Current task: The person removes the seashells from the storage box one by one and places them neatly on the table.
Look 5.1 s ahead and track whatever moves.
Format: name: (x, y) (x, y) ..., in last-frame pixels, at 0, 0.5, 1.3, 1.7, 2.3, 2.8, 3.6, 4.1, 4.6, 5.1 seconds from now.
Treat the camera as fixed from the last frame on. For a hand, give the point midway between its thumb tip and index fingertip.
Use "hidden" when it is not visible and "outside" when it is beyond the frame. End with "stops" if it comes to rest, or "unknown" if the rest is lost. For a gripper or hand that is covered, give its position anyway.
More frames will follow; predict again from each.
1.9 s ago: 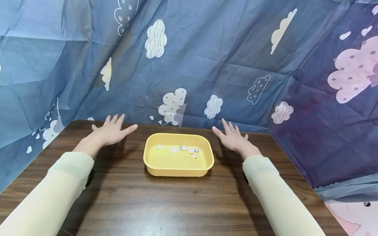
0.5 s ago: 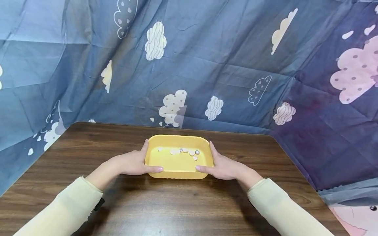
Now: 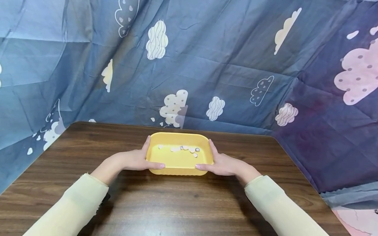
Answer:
large white seashell: (192, 150) (191, 146) (191, 146) (191, 146) hidden hidden (179, 149) stops
small white seashell: (196, 155) (194, 151) (183, 150) stops
right hand: (210, 152) (208, 147) (209, 146) (203, 132) (196, 145) (188, 149) (186, 146) (185, 151) stops

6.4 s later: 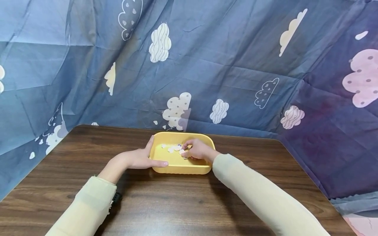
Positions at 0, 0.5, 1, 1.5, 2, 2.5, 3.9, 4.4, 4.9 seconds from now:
large white seashell: (182, 152) (178, 151) (176, 150) (177, 139) (159, 179) (148, 202) (145, 196) (146, 190) (146, 190)
right hand: (188, 154) (184, 154) (183, 152) (184, 142) (166, 180) (155, 202) (152, 197) (153, 191) (164, 156)

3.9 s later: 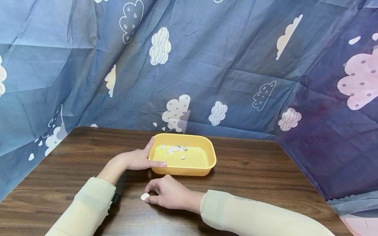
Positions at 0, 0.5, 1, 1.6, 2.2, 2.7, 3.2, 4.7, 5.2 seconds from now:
small white seashell: (183, 157) (183, 157) (183, 157) (183, 157) (183, 157) (184, 157) (183, 157) (171, 166) (161, 194)
right hand: (152, 198) (152, 192) (163, 157) (186, 151) (188, 158) (188, 159) (188, 160) (177, 168) (167, 197)

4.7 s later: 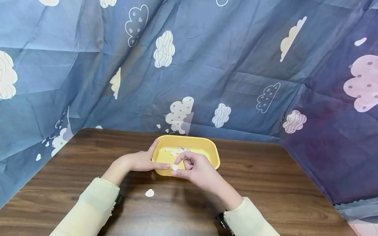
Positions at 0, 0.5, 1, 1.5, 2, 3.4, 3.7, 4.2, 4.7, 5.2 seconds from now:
small white seashell: (175, 167) (165, 196) (170, 210) (169, 206) (168, 206) (161, 192) stops
right hand: (180, 170) (171, 199) (178, 216) (175, 209) (178, 222) (171, 210) (171, 212) (166, 209) (165, 207) (184, 144)

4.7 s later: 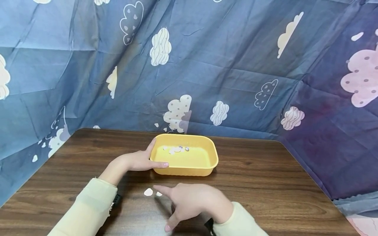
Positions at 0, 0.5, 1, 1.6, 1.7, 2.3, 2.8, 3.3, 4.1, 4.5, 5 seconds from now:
round white seashell: (178, 149) (178, 149) (178, 149) (178, 149) (178, 149) (177, 155) (178, 156) (178, 157) (178, 157) (178, 157) (180, 153)
right hand: (164, 206) (182, 142) (186, 145) (182, 152) (182, 153) (183, 159) (183, 160) (184, 160) (183, 160) (183, 159) (184, 155)

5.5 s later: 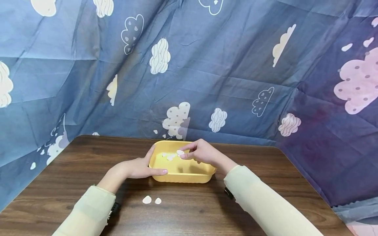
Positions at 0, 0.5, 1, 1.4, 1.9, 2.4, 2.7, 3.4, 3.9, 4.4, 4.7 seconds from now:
round white seashell: (180, 153) (185, 160) (174, 192) (174, 198) (179, 200) (168, 196) (168, 198) stops
right hand: (185, 155) (190, 163) (181, 195) (181, 202) (185, 205) (181, 202) (175, 203) stops

